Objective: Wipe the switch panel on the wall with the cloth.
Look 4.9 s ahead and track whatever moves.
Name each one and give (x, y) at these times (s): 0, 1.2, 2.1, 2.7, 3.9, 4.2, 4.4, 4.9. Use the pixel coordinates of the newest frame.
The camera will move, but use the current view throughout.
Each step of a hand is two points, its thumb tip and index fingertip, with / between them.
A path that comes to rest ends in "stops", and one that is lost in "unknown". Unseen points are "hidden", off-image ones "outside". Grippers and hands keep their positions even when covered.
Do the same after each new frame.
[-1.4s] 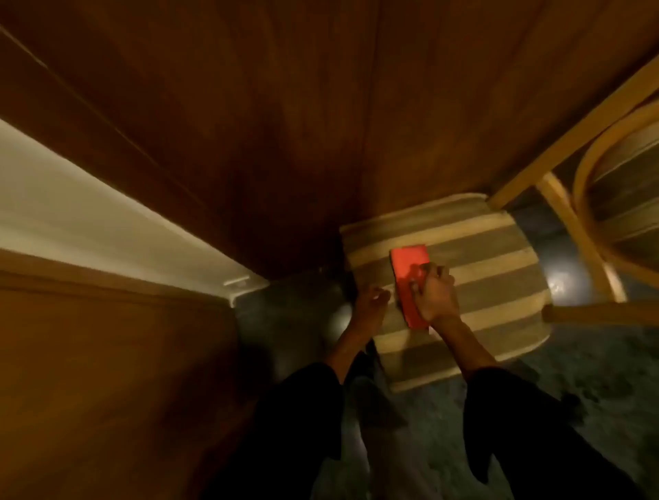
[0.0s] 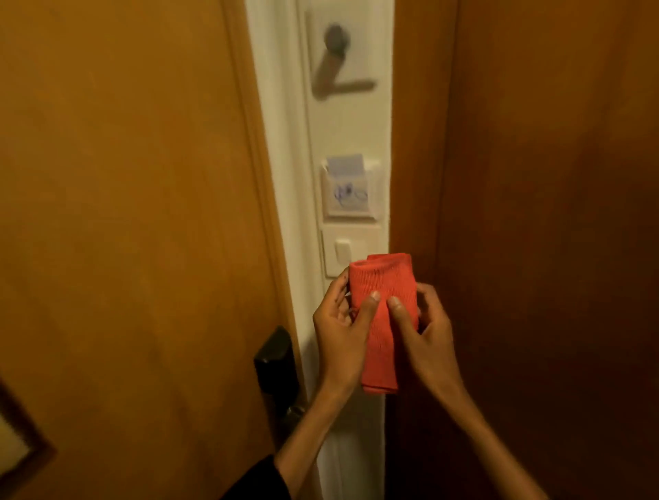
red cloth: (383, 320) (339, 233) (349, 230) (345, 218) (361, 231) (344, 242) (347, 231) (339, 228)
left hand: (376, 296)/(359, 267) (323, 107)/(287, 67) (328, 97)/(305, 53) stops
right hand: (392, 301)/(398, 289) (323, 218)/(351, 180) (335, 226)/(349, 187) (337, 204)/(354, 167) (349, 225)/(366, 180) (336, 250)/(332, 205) (337, 225)/(348, 184) (334, 224)/(330, 179)

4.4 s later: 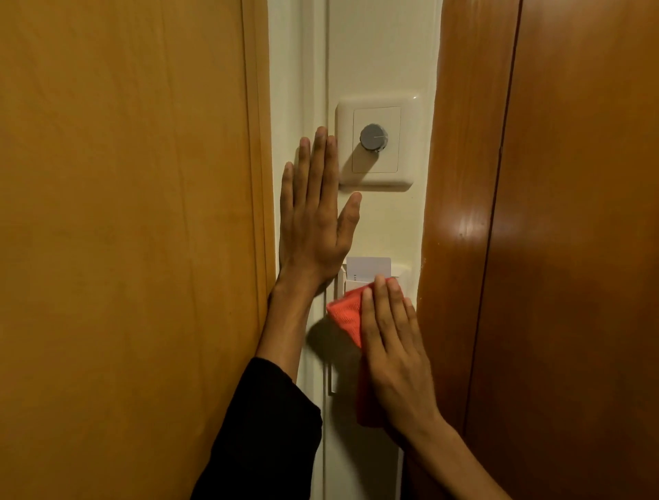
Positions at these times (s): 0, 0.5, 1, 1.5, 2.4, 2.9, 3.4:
red cloth: (367, 345) (355, 339) (368, 342) (364, 339) (367, 329) (414, 398) outside
left hand: (354, 189)/(328, 142) (355, 189)/(327, 142) (365, 190)/(327, 142) (368, 192)/(328, 144) (366, 195)/(328, 146) (357, 239)/(324, 194) outside
right hand: (353, 335)/(370, 287) (346, 330)/(349, 280) (356, 325)/(370, 278) (351, 331)/(351, 286) (354, 318)/(355, 274) (404, 410)/(393, 335) outside/(442, 468)

